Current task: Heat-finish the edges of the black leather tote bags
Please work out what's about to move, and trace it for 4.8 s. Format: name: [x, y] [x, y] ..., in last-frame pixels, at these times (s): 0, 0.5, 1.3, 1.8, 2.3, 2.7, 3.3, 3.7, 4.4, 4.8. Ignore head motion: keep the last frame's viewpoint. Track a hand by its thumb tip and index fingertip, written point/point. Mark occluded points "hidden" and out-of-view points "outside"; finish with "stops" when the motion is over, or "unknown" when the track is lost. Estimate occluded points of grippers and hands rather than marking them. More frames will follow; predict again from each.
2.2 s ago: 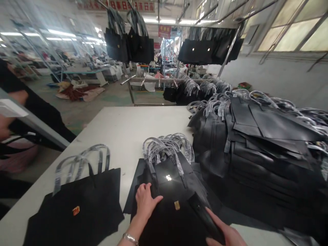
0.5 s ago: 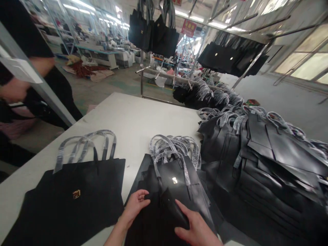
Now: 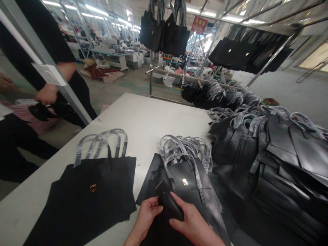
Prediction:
black handheld heat tool: [170, 204] [180, 204] [172, 209] [175, 214] [174, 213] [217, 211] [231, 210] [230, 208] [242, 215] [242, 219]
black leather tote panel with gold clasp: [163, 227] [164, 229] [162, 232] [163, 234] [166, 233] [186, 222] [194, 213] [197, 212] [203, 218] [197, 213]
left hand: [165, 207]/[166, 198] [162, 207]/[163, 193] [161, 208]/[157, 195] [161, 208]/[156, 194] [161, 206]/[155, 193] [158, 195]/[156, 189] [198, 188]/[202, 184] [198, 187]/[202, 183] [215, 194]/[212, 196] [206, 180]/[207, 183]
right hand: [179, 226]/[170, 194] [184, 224]/[177, 194] [181, 231]/[170, 199] [180, 233]/[169, 201] [182, 234]/[172, 202] [218, 225]/[214, 201] [230, 216]/[221, 195] [228, 211]/[218, 191] [242, 225]/[240, 208] [243, 230]/[240, 211]

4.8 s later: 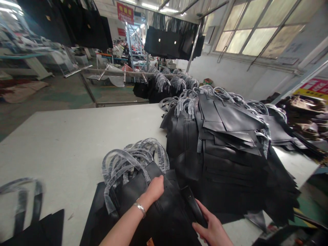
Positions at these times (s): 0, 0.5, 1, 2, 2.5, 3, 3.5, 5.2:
black handheld heat tool: [195, 209] [180, 204] [182, 199] hidden hidden [184, 234] [171, 212] hidden
black leather tote panel with gold clasp: [159, 229] [156, 231] [153, 232] outside hidden outside outside outside
left hand: [162, 184]/[165, 185] [155, 195]/[159, 191] [148, 199]/[151, 192] [159, 224]/[161, 213] outside outside/[143, 236] outside/[160, 229] outside/[95, 242]
right hand: [196, 223]/[194, 199] [179, 213]/[175, 192] [181, 210]/[177, 188] unknown

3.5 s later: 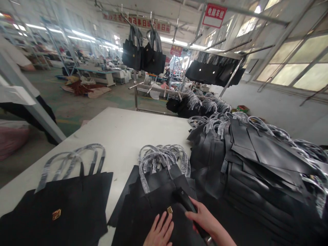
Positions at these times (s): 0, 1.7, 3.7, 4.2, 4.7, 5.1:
black handheld heat tool: [190, 208] hidden [187, 187] [188, 195] [190, 194] [198, 196]
black leather tote panel with gold clasp: hidden hidden [171, 196] [172, 208] [173, 213] [174, 217]
left hand: [167, 241]/[176, 223] [133, 207]/[133, 201] [172, 173]/[175, 174] [178, 187]/[182, 185] unknown

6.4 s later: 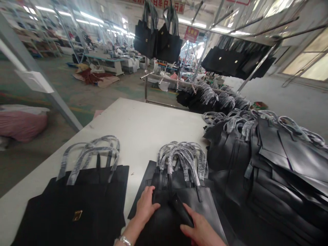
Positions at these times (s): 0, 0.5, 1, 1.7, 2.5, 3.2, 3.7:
black handheld heat tool: [182, 213] [178, 194] [173, 214] [175, 210] [191, 196] outside outside
black leather tote panel with gold clasp: [169, 226] [167, 225] [169, 230] [168, 233] [179, 238] [184, 236] [188, 236]
left hand: [156, 204]/[154, 189] [155, 205]/[155, 194] [161, 200]/[162, 199] [165, 205]/[166, 202] [165, 205]/[166, 199] [167, 211]/[163, 214] [177, 206]/[173, 199]
right hand: [184, 226]/[179, 202] [180, 205]/[181, 189] [177, 231]/[171, 203] [178, 224]/[174, 197] [194, 211]/[193, 190] outside outside

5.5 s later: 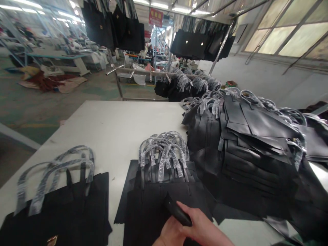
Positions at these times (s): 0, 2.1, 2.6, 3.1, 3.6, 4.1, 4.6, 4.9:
black handheld heat tool: [178, 213] [199, 206] [183, 193] [186, 190] [200, 193] [199, 191] [205, 191] [204, 188]
black leather tote panel with gold clasp: [156, 219] hidden [97, 198] stops
right hand: [187, 229]/[176, 202] [200, 219]/[197, 198] [184, 203]/[181, 185] [185, 202]/[184, 184] [198, 198]/[196, 184] [195, 191]/[190, 182] [199, 190]/[197, 183] [197, 183]/[195, 179]

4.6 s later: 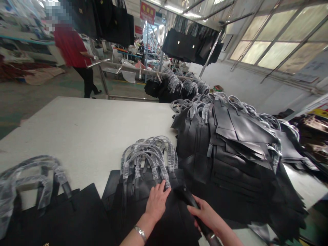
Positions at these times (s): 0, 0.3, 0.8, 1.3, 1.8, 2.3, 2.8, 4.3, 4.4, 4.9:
black handheld heat tool: [193, 205] [193, 201] [190, 192] [196, 185] [197, 190] [198, 200] [197, 198] [186, 206] [179, 211] [170, 208]
left hand: [161, 197]/[171, 188] [160, 197]/[171, 188] [161, 196]/[171, 188] [161, 195]/[170, 186] [161, 195]/[170, 185] [168, 183]/[171, 184] [174, 182]/[175, 183] [132, 208]/[125, 199] [127, 213]/[119, 203] [123, 220]/[119, 209]
right hand: [187, 205]/[185, 195] [185, 197]/[182, 190] [184, 194]/[180, 186] [189, 185]/[189, 174] [191, 191]/[192, 179] [194, 202]/[191, 188] [196, 205]/[195, 189] [190, 220]/[183, 198] [183, 227]/[176, 202] [172, 219]/[170, 197]

